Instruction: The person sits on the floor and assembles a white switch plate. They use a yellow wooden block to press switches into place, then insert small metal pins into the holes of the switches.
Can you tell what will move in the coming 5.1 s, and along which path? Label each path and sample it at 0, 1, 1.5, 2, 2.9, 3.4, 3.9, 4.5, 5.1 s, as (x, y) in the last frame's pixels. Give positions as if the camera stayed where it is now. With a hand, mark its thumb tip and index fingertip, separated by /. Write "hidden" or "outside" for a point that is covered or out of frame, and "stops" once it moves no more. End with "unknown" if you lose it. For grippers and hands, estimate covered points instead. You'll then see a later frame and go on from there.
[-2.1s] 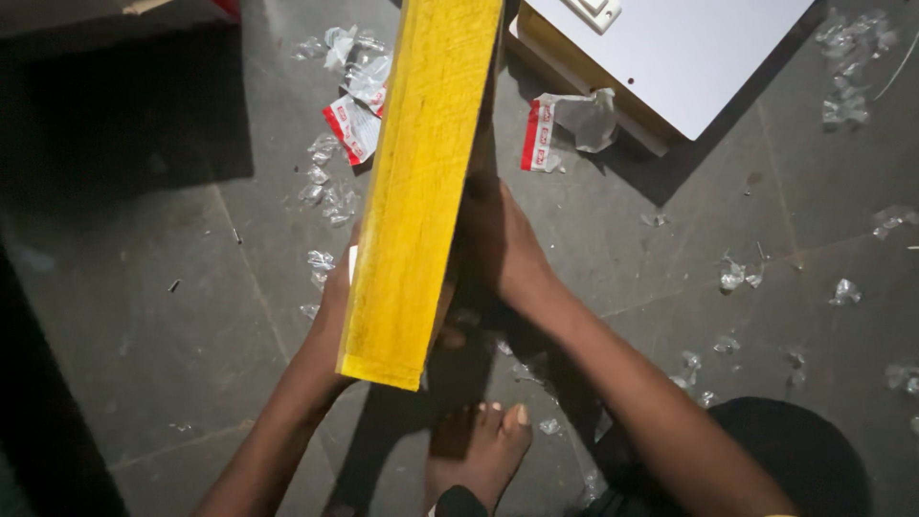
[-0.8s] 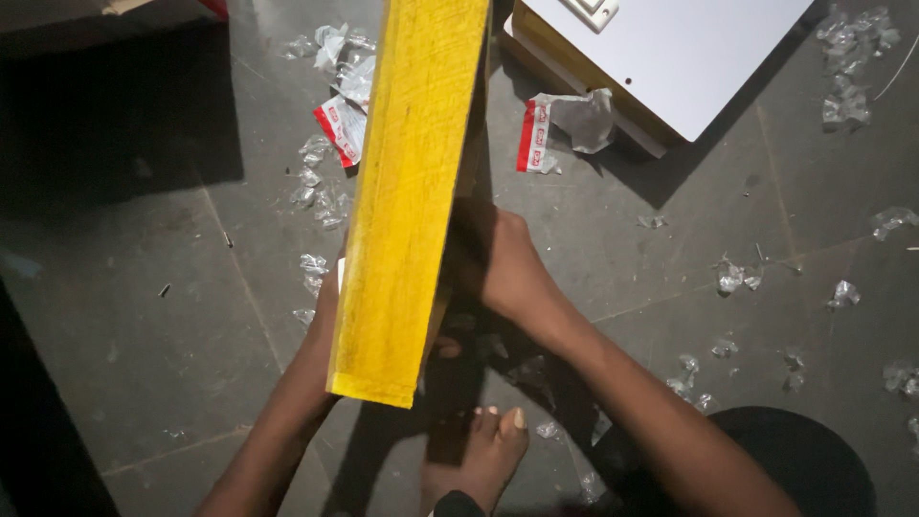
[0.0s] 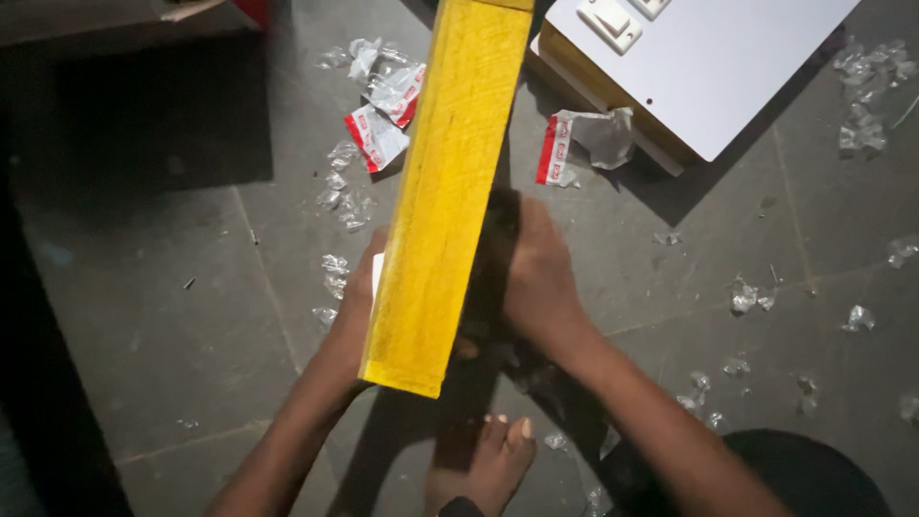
yellow wooden box with white switch plate: (445, 194) (431, 185) (424, 176) (445, 187) (441, 188) (441, 189) (439, 191) (442, 191) (447, 194)
left hand: (407, 251)/(431, 240) (387, 239)/(426, 236) (422, 282)/(425, 245) (444, 269)/(439, 240) (444, 273)/(425, 230) (421, 255)/(420, 234) (470, 320)/(426, 232) stops
right hand: (490, 247)/(492, 207) (486, 262)/(474, 228) (477, 267)/(480, 219) (459, 263)/(470, 213) (468, 253)/(467, 214) (468, 250)/(463, 220) (479, 249)/(468, 213) (467, 253)/(467, 211) (467, 251)/(478, 210)

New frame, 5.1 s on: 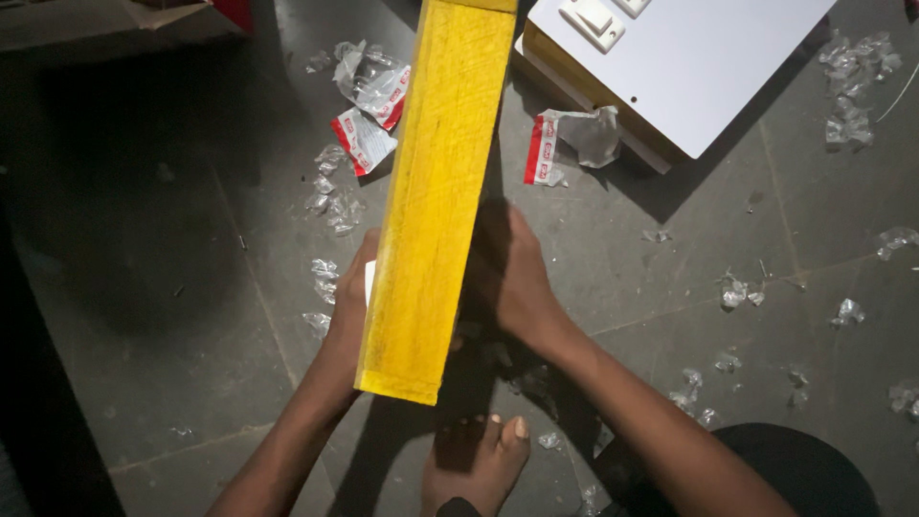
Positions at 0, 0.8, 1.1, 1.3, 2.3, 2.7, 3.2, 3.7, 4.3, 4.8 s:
yellow wooden box with white switch plate: (437, 198) (433, 199) (428, 196) (426, 198) (396, 189) (421, 192) (395, 188) (395, 192) (413, 189) (406, 204)
left hand: (460, 322)/(423, 246) (455, 309)/(420, 241) (442, 292)/(417, 239) (444, 300)/(419, 241) (399, 287)/(417, 262) (418, 289)/(437, 268) (396, 291)/(419, 275) (399, 293)/(421, 279) (411, 281)/(436, 269) (406, 294)/(434, 288)
right hand: (457, 255)/(467, 214) (474, 268)/(468, 233) (480, 250)/(478, 221) (482, 258)/(482, 220) (495, 270)/(488, 244) (462, 268)/(467, 218) (560, 204)/(563, 194) (752, 211)/(770, 202) (733, 221)/(757, 215) (507, 266)/(508, 250)

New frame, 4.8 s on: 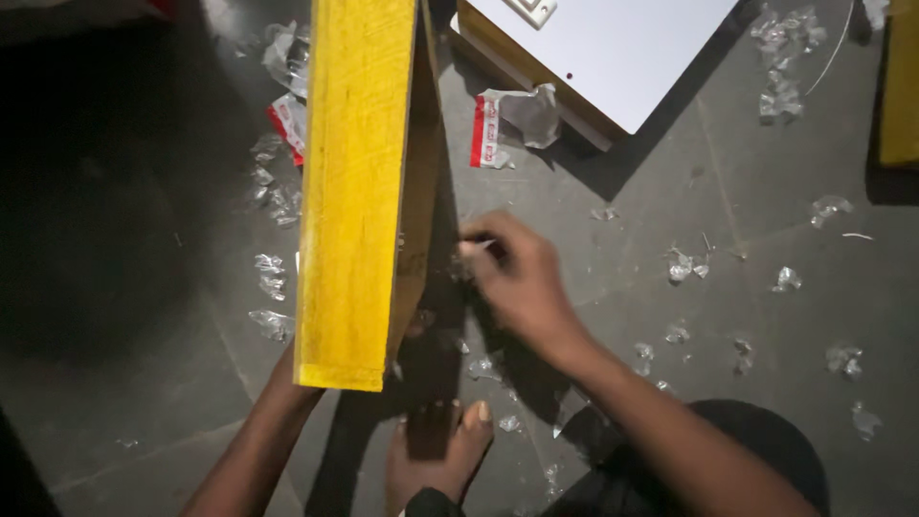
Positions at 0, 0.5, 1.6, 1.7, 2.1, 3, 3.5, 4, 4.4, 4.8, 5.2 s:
yellow wooden box with white switch plate: (362, 187) (383, 187) (409, 204) (406, 204) (405, 193) (384, 188) (378, 191) (383, 191) (383, 191) (389, 192) (418, 167)
left hand: (365, 280)/(397, 273) (392, 285)/(413, 263) (417, 267)/(389, 233) (415, 263)/(388, 233) (407, 259)/(384, 234) (411, 291)/(401, 246) (389, 297)/(411, 288) (384, 287)/(410, 282) (390, 296)/(411, 285) (387, 266)/(405, 236) (416, 296)/(374, 228)
right hand: (464, 244)/(464, 228) (426, 230)/(425, 210) (431, 234)/(435, 230) (428, 231)/(432, 225) (417, 241)/(429, 196) (437, 255)/(438, 225) (444, 246)/(443, 208) (452, 250)/(441, 224) (456, 241)/(464, 208) (466, 246)/(471, 198) (482, 262)/(474, 221)

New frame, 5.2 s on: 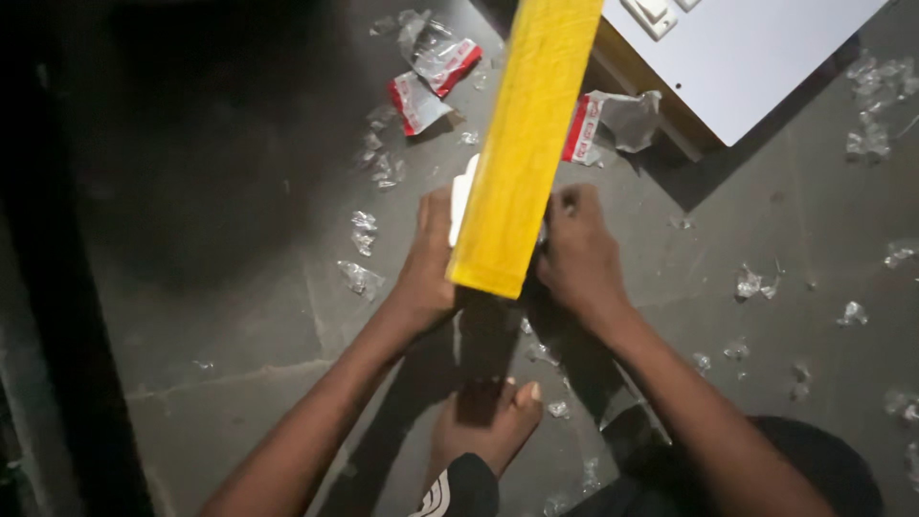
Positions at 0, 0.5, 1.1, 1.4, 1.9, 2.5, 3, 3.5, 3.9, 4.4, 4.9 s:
yellow wooden box with white switch plate: (526, 136) (526, 121) (595, 247) (556, 224) (543, 208) stops
small clear plastic screw packet: (360, 280) (360, 280) (360, 280) (360, 280) (360, 280) (383, 276) (343, 307) (489, 271) (515, 274) (542, 264) (558, 273)
left hand: (492, 258)/(465, 189) (515, 300)/(419, 185) (595, 318)/(615, 278) (586, 349)/(610, 307) (530, 353)/(538, 321) (386, 278)/(366, 269) (351, 312)/(329, 300) (486, 282)/(490, 282) (504, 275)/(506, 269) (552, 275)/(543, 285) (561, 281)/(550, 292)
right hand: (544, 245)/(545, 204) (634, 314)/(642, 286) (839, 279)/(746, 226) (688, 262)/(663, 252) (661, 247)/(653, 227) (570, 281)/(567, 267) (492, 316)/(490, 307) (498, 295)/(503, 276) (536, 272)/(531, 264) (560, 267)/(558, 268) (565, 271)/(558, 264)

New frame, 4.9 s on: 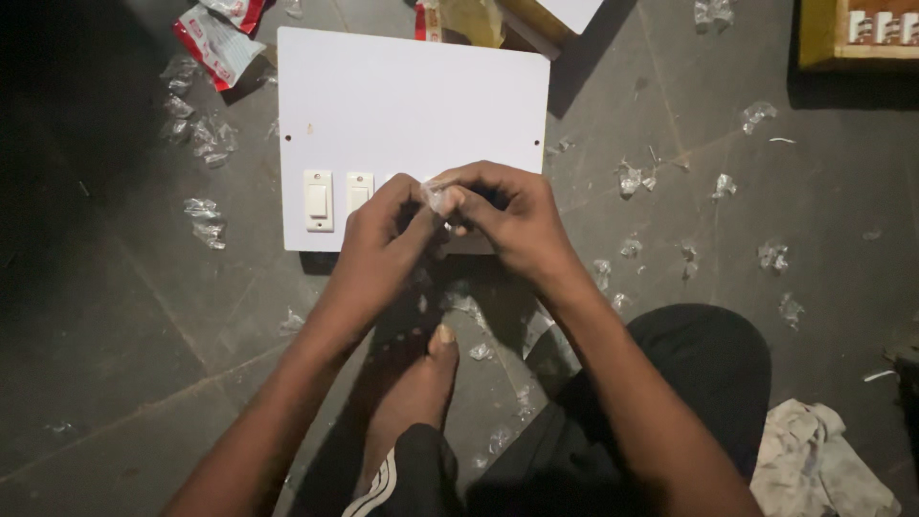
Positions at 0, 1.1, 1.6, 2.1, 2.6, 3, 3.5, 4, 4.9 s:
small clear plastic screw packet: (435, 201) (560, 308) (456, 181) (485, 188) (502, 189) (475, 187) (446, 186) (446, 156) (307, 214)
left hand: (445, 205)/(438, 219) (576, 302)/(557, 315) (479, 197)/(467, 233) (505, 222)/(483, 249) (532, 234)/(501, 263) (504, 257)/(501, 272) (456, 209)/(443, 221) (446, 187)/(440, 193) (351, 223)/(316, 214)
right hand: (448, 192)/(439, 184) (557, 152)/(554, 141) (505, 170)/(490, 152) (499, 179)/(502, 189) (533, 171)/(533, 168) (596, 147)/(592, 90) (488, 189)/(464, 186) (474, 181)/(469, 173) (454, 196)/(461, 188)

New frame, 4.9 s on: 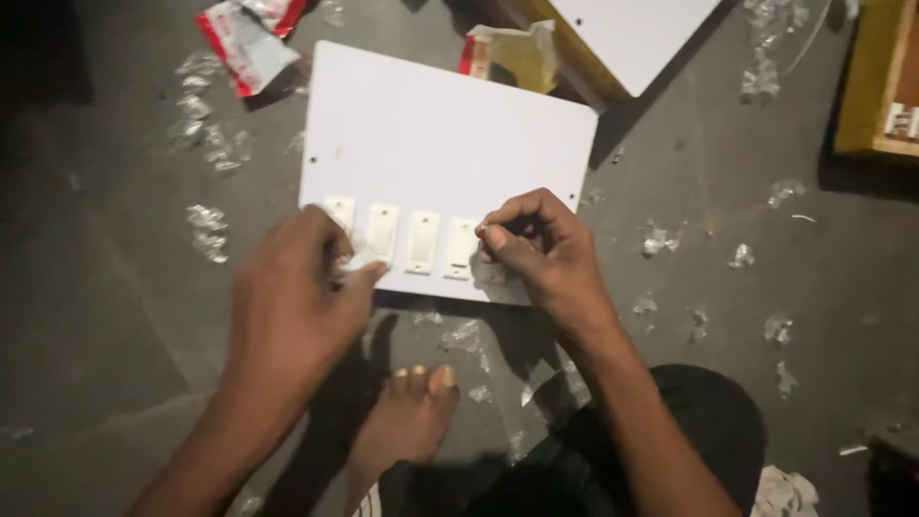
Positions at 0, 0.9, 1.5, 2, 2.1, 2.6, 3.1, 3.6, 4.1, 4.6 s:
small metal screw: hidden (485, 210) (488, 207) (488, 209) (489, 206) (487, 206) (466, 185) (474, 165) (483, 142) (483, 142)
tiny metal nut: (617, 155) (617, 155) (617, 155) (617, 155) (617, 155) (617, 155) (617, 155) (607, 165) (523, 176) (518, 191)
tiny metal nut: (481, 228) (496, 202) hidden hidden hidden hidden (535, 219) stops
left hand: (377, 257)/(340, 243) (465, 227)/(474, 205) (466, 221)/(471, 209) (465, 222)/(471, 208) (469, 216)/(473, 206) (460, 223)/(471, 199) (453, 199)/(451, 187) (501, 212)/(501, 192) (508, 217)/(508, 182) (483, 216)/(492, 199)
right hand: (487, 239)/(494, 230) (508, 247)/(505, 217) (514, 247)/(505, 213) (508, 252)/(499, 226) (512, 243)/(510, 222) (508, 240)/(500, 199) (602, 209)/(607, 201) (599, 170)/(608, 175) (531, 199)/(542, 190) (533, 245)/(522, 192)

